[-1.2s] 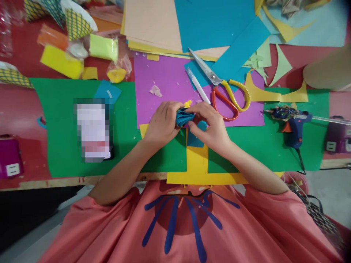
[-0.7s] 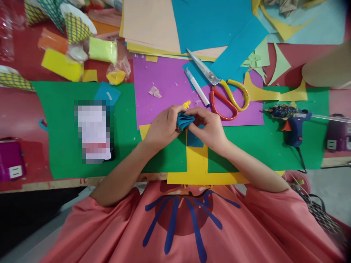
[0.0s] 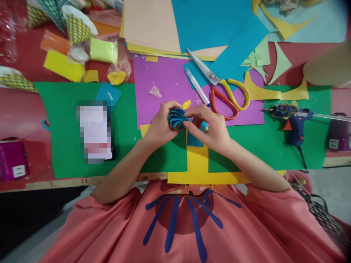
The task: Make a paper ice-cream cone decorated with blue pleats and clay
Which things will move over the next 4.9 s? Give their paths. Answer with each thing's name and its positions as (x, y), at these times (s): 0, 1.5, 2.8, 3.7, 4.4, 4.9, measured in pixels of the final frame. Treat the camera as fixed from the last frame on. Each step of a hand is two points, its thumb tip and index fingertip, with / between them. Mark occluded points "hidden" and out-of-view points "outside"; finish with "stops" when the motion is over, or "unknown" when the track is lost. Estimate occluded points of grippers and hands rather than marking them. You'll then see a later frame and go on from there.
yellow checked paper cone with blue pleats: (177, 119) (172, 116) (163, 113) (175, 117) (177, 129) (174, 128)
left hand: (188, 124)/(178, 107) (186, 121)/(174, 105) (185, 127)/(168, 102) (183, 125)/(175, 106) (179, 134)/(185, 119) (182, 135)/(183, 119)
right hand: (185, 124)/(182, 117) (181, 120)/(175, 118) (194, 97)/(202, 109) (182, 120)/(182, 112) (190, 126)/(181, 126) (185, 129)/(178, 126)

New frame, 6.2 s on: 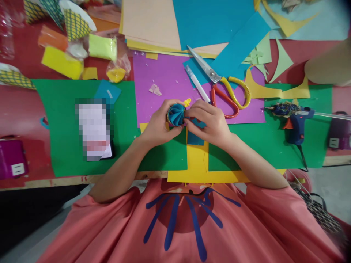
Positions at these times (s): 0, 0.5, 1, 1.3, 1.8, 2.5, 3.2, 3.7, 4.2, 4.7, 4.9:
yellow checked paper cone with blue pleats: (176, 115) (176, 114) (176, 114) (175, 117) (177, 120) (175, 118) (178, 112) (177, 111) (179, 111) (173, 107) (174, 109)
small yellow paper rectangle: (144, 128) (155, 135) stops
left hand: (184, 124)/(184, 106) (184, 126)/(181, 112) (182, 126)/(181, 114) (182, 127)/(181, 118) (181, 126)/(182, 121) (176, 120)/(181, 120) (185, 124)/(185, 115) (190, 128)/(184, 102) (191, 128)/(186, 107) (181, 112)/(177, 104) (184, 117)/(179, 107)
right hand: (185, 120)/(181, 119) (184, 117)/(184, 121) (184, 119)/(184, 124) (184, 120)/(184, 124) (186, 120)/(186, 124) (185, 119)/(186, 122) (186, 117)/(187, 114) (191, 114)/(187, 111) (183, 122)/(177, 111) (194, 100)/(189, 97) (186, 102)/(186, 102)

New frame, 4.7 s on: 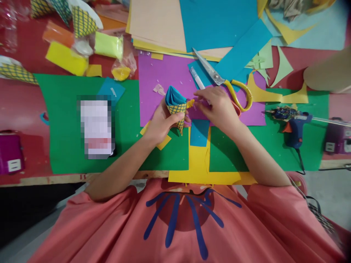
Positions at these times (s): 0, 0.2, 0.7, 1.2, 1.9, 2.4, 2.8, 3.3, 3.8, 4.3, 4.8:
yellow checked paper cone with blue pleats: (177, 107) (178, 109) (160, 92) (171, 99) (170, 101) (170, 94) stops
small lump of yellow clay: (190, 104) (190, 104) (189, 105) (202, 94) (208, 103) (198, 111) (195, 112) (189, 110) (191, 116) (194, 117) (191, 114)
left hand: (185, 112)/(181, 104) (188, 117)/(182, 107) (168, 101)/(164, 92) (177, 108)/(169, 92) (175, 113)/(171, 90) (176, 109)/(168, 85) (187, 117)/(191, 102) (196, 114)/(196, 109) (201, 122)/(199, 121) (195, 117)/(203, 118) (193, 115)/(193, 113)
right hand: (197, 101)/(192, 98) (189, 103)/(189, 102) (184, 105)/(186, 100) (201, 88)/(199, 90) (200, 108)/(201, 100) (193, 114)/(189, 112) (193, 113)/(191, 108) (198, 112)/(192, 98) (194, 120)/(189, 114) (195, 119)/(191, 112) (192, 122)/(191, 110)

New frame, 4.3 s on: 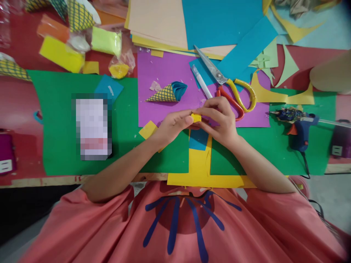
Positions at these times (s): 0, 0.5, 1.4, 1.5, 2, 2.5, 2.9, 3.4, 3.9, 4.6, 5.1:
left hand: (196, 117)/(204, 119) (194, 115)/(194, 113) (196, 126)/(201, 110) (197, 129)/(201, 109) (196, 130)/(201, 111) (196, 129)/(202, 114) (199, 131)/(202, 115) (195, 126)/(202, 115) (191, 125)/(199, 114) (192, 125)/(198, 115) (189, 125)/(194, 115)
right hand: (196, 120)/(192, 112) (193, 122)/(192, 110) (197, 115)/(195, 123) (197, 117)/(194, 123) (196, 120)/(192, 127) (196, 121)/(191, 129) (195, 120)/(186, 125) (196, 118)/(193, 126) (199, 114)/(192, 124) (197, 121)/(191, 118) (194, 125)/(188, 122)

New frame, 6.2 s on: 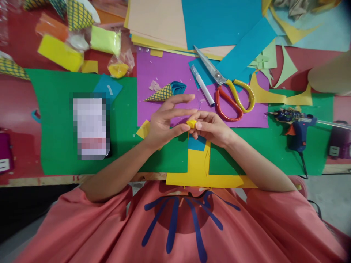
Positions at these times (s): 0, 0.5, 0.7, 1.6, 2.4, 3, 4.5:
left hand: (189, 127)/(194, 115) (191, 125)/(192, 121) (190, 125)/(195, 110) (193, 124)/(201, 114) (198, 130)/(203, 119) (199, 132)/(199, 119) (198, 131)/(201, 110)
right hand: (195, 124)/(189, 122) (194, 125)/(187, 128) (196, 119)/(189, 128) (195, 117)/(188, 124) (193, 123)/(189, 129) (195, 121)/(190, 127) (195, 117)/(192, 127)

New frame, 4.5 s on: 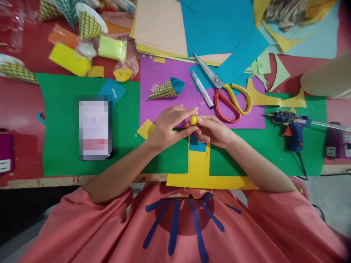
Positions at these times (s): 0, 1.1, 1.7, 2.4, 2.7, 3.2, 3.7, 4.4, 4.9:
small lump of yellow clay: (193, 120) (193, 122) (193, 123) (193, 127) (194, 125) (193, 121) stops
left hand: (198, 132)/(201, 111) (194, 128)/(201, 114) (194, 128)/(203, 115) (194, 123)/(201, 123) (194, 123)/(201, 121) (195, 126)/(204, 117) (197, 128)/(202, 116) (197, 129)/(197, 119) (196, 127)/(198, 117)
right hand: (196, 117)/(192, 128) (197, 117)/(192, 133) (197, 121)/(190, 126) (194, 125)/(191, 128) (197, 121)/(191, 127) (197, 119)/(192, 129) (195, 121)/(191, 129) (197, 119)/(191, 129) (196, 122)/(190, 125)

